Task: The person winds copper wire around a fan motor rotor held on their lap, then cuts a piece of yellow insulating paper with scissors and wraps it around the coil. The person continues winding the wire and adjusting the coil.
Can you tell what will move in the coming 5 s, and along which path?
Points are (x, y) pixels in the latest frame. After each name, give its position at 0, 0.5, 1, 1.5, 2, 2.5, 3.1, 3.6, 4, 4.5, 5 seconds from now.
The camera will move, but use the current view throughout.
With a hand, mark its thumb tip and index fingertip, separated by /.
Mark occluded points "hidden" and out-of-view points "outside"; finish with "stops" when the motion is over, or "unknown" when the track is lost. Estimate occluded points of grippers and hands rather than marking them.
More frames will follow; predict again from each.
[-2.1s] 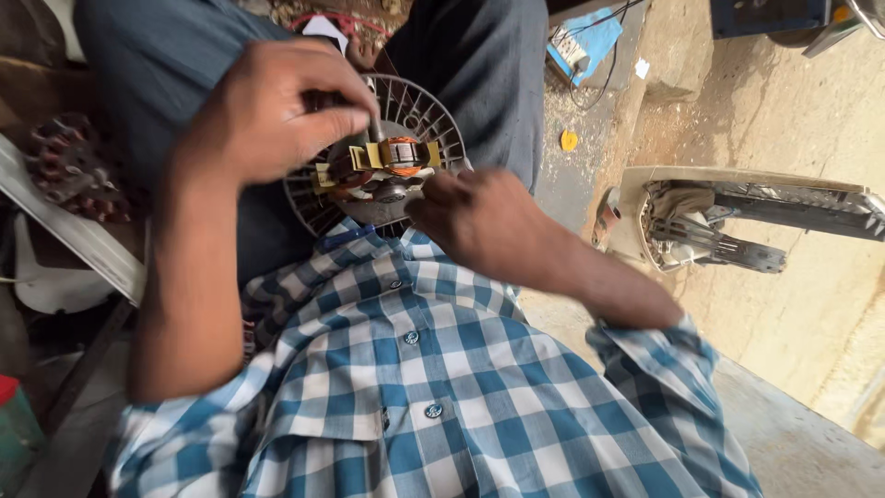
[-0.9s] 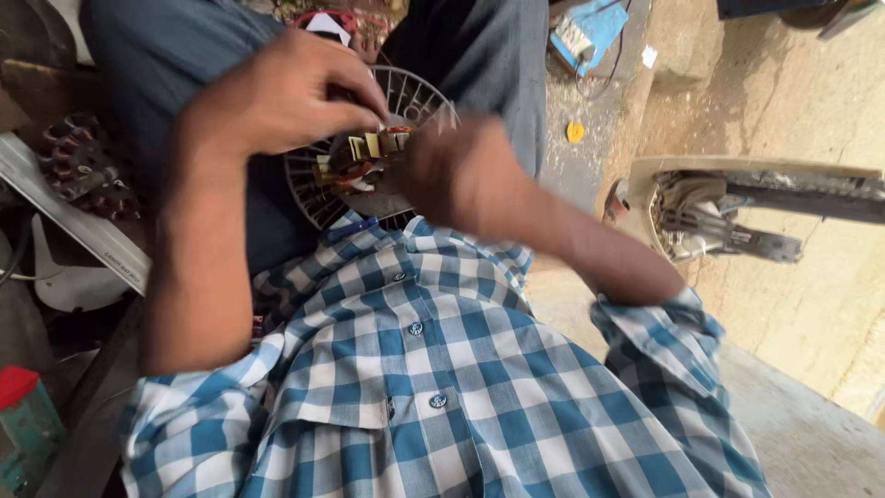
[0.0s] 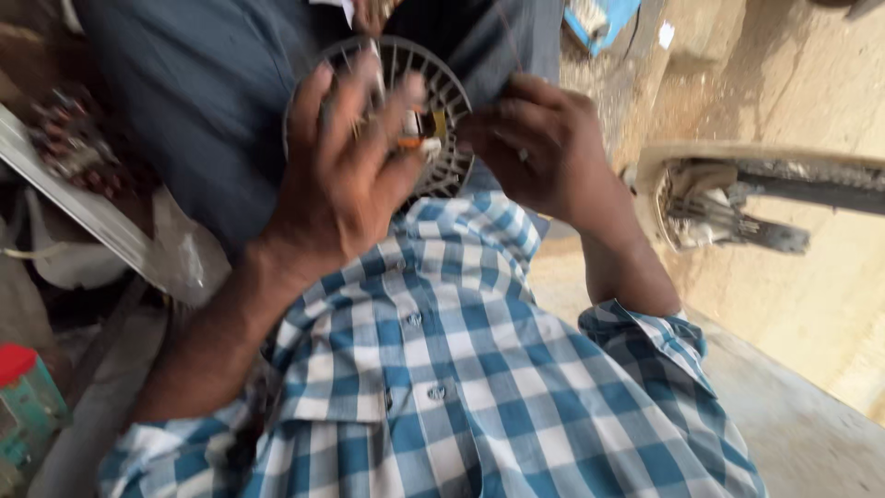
fan motor rotor with copper coils: (405, 134) (377, 139) (407, 127) (409, 134) (398, 143) (402, 133) (399, 125) (407, 135) (373, 142) (401, 129) (407, 134)
thin copper wire: (506, 41) (475, 10) (457, 39) (441, 64) (497, 143) (452, 96) (400, 41) (474, 125) (459, 25) (457, 51) (455, 76)
left hand: (414, 151)/(398, 152) (398, 100)/(393, 91) (396, 91)/(388, 89) (392, 159)/(396, 127) (383, 119)/(396, 113) (410, 129)/(390, 116) (384, 155)/(378, 150) (419, 144)/(415, 104) (383, 91)/(390, 79) (401, 108)/(386, 99) (396, 157)/(378, 150)
right hand: (456, 144)/(460, 135) (394, 86)/(403, 85) (405, 7)/(404, 0) (425, 75)/(432, 71) (434, 201)/(430, 192) (393, 22)/(395, 22) (413, 47)/(422, 33) (443, 142)/(449, 135) (384, 93)/(394, 88) (384, 1)/outside (429, 94)/(435, 78)

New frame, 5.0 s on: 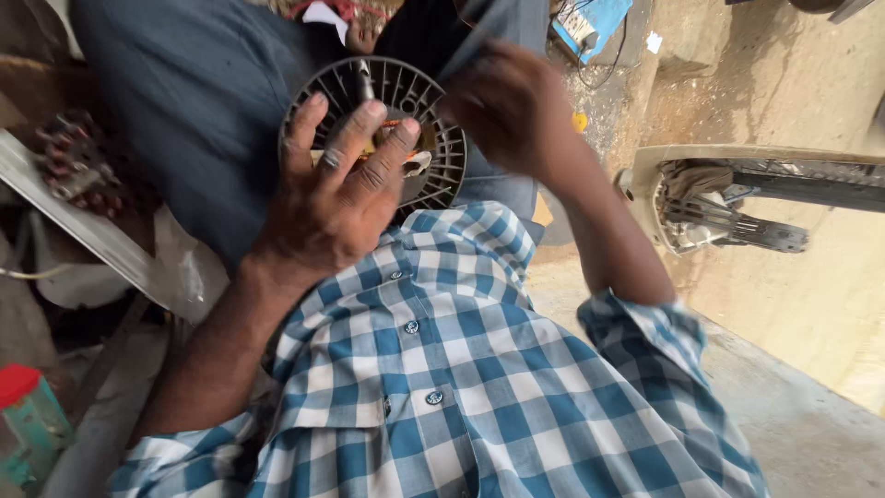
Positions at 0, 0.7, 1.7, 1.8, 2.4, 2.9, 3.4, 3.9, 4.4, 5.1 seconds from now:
fan motor rotor with copper coils: (401, 149) (397, 146) (414, 171) (407, 169) (396, 164) (397, 179) stops
thin copper wire: (445, 94) (436, 18) (434, 53) (439, 50) (459, 42) hidden hidden hidden hidden hidden
left hand: (391, 172)/(374, 166) (390, 180)/(393, 164) (386, 161)/(367, 111) (380, 161)/(364, 116) (363, 149)/(366, 81) (247, 111)/(198, 49) (276, 60)/outside (296, 53)/outside (270, 131)/(273, 85) (273, 110)/(210, 46)
right hand: (421, 112)/(427, 96) (430, 128)/(435, 111) (408, 83)/(416, 71) (407, 84)/(416, 72) (408, 80)/(418, 64) (435, 72)/outside (464, 190)/(486, 142) (455, 137)/(465, 115) (474, 124)/(471, 102) (486, 127)/(482, 106)

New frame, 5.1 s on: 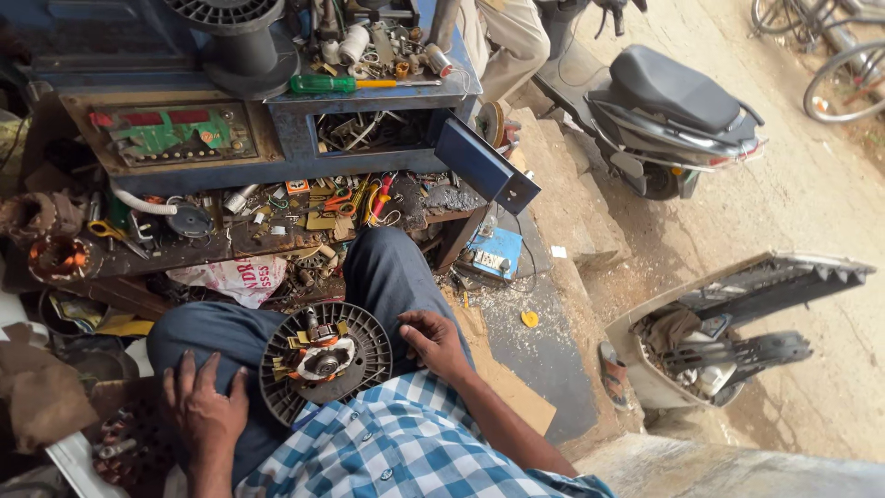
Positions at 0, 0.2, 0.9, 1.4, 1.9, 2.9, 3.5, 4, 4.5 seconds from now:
fan motor rotor with copper coils: (319, 357) (319, 357) (319, 357) (319, 357) (319, 357) (319, 357) (319, 357) (319, 357) (343, 336)
left hand: (252, 346)/(217, 321) (255, 340)/(219, 317) (121, 403)/(71, 393) (263, 349)/(236, 320) (243, 347)/(243, 322) (264, 350)/(267, 326) (269, 371)/(266, 334) (261, 343)/(258, 328) (342, 353)/(337, 345)
right hand: (393, 319)/(389, 310) (396, 314)/(391, 303) (421, 301)/(423, 272) (468, 403)/(481, 384) (477, 422)/(482, 405) (495, 427)/(492, 422) (473, 417)/(468, 418) (455, 313)/(449, 307) (370, 333)/(357, 332)

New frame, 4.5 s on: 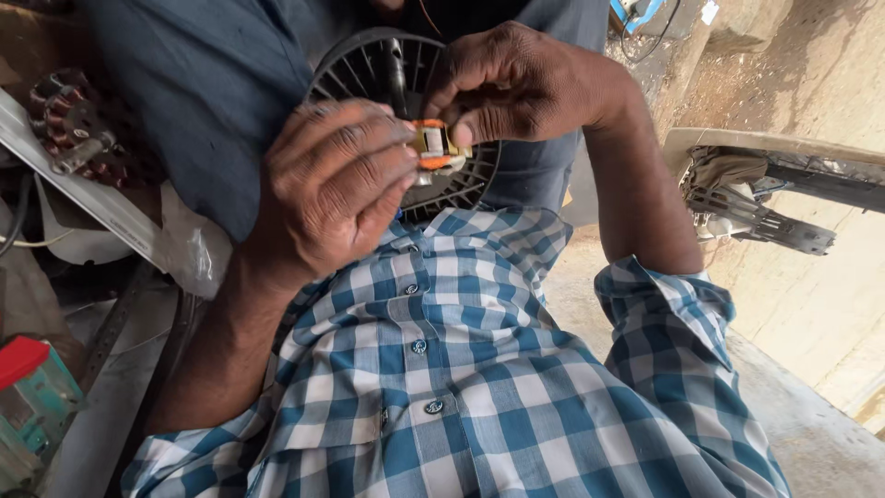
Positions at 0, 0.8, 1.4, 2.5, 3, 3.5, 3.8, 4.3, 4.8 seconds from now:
fan motor rotor with copper coils: (419, 144) (419, 147) (417, 157) (401, 158) (439, 155) (430, 166) (394, 163) (428, 148) (407, 155)
thin copper wire: (430, 21) (537, 50) (538, 168) hidden hidden (491, 138) (426, 58) (498, 98) hidden
left hand: (411, 173)/(406, 157) (441, 175)/(424, 160) (395, 131)/(384, 123) (440, 93)/(430, 81) (421, 121)/(419, 120) (423, 153)/(419, 144) (421, 80)/(418, 74) (436, 175)/(431, 169) (441, 75)/(410, 66)
right hand: (457, 139)/(435, 124) (483, 121)/(489, 113) (454, 221)/(453, 204) (445, 60)/(437, 55) (434, 54)/(442, 47) (486, 149)/(494, 143) (418, 131)/(422, 121) (477, 152)/(478, 146) unknown

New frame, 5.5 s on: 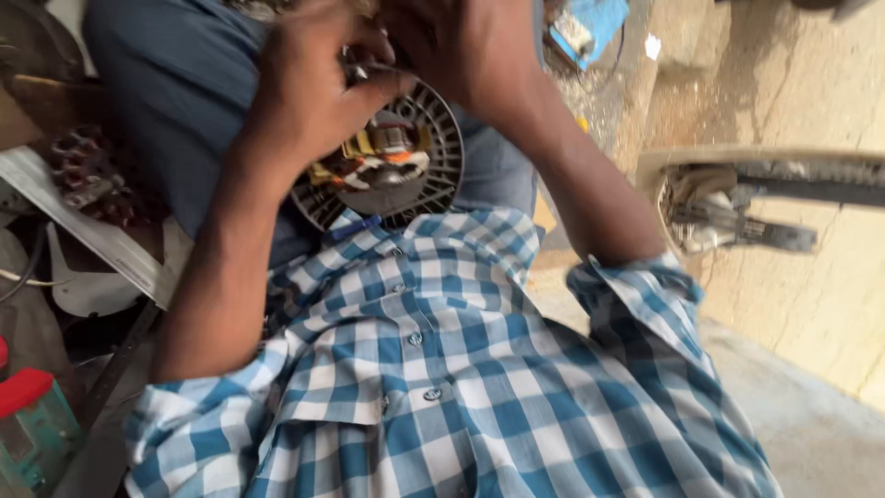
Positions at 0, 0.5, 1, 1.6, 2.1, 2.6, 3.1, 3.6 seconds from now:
fan motor rotor with copper coils: (376, 152) (396, 147) (381, 155) (374, 152) (367, 138) (367, 139) (355, 128) (380, 143)
thin copper wire: hidden (419, 97) (405, 106) (410, 80) hidden hidden hidden hidden
left hand: (399, 77)/(379, 67) (400, 179)/(395, 169) (391, 166)/(387, 160) (389, 170)/(379, 98) (367, 164)/(327, 90) (362, 160)/(369, 140) (341, 161)/(294, 90) (368, 174)/(361, 132)
right hand: (394, 44)/(402, 48) (413, 103)/(421, 93) (425, 53)/(411, 57) (445, 58)/(427, 66) (391, 180)/(382, 121) (375, 173)/(371, 119) (367, 168)/(361, 116) (381, 171)/(382, 126)

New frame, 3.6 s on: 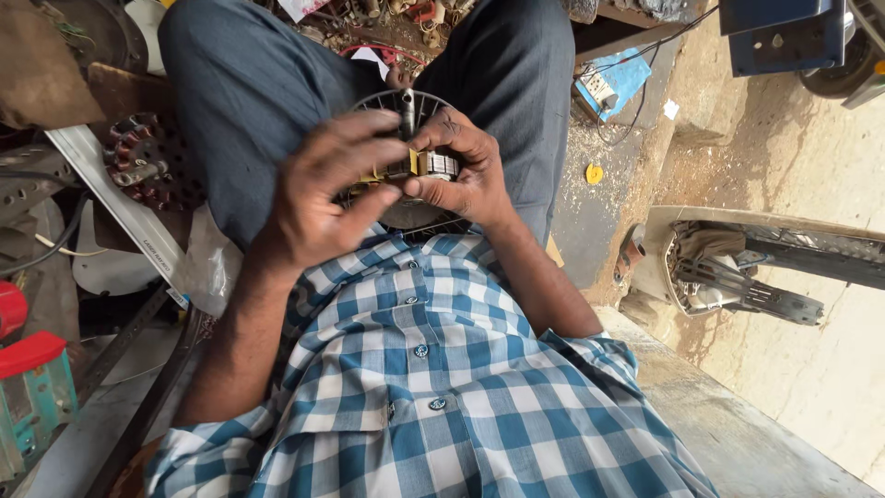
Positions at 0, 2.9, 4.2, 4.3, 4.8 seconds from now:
fan motor rotor with copper coils: (409, 166) (433, 175) stops
yellow insulating paper sheet: hidden (154, 95) (476, 146) (479, 147) (486, 156)
left hand: (398, 191)/(398, 152) (122, 96)/(85, 68) (419, 141)/(409, 117) (419, 145)/(412, 123) (431, 170)/(432, 146)

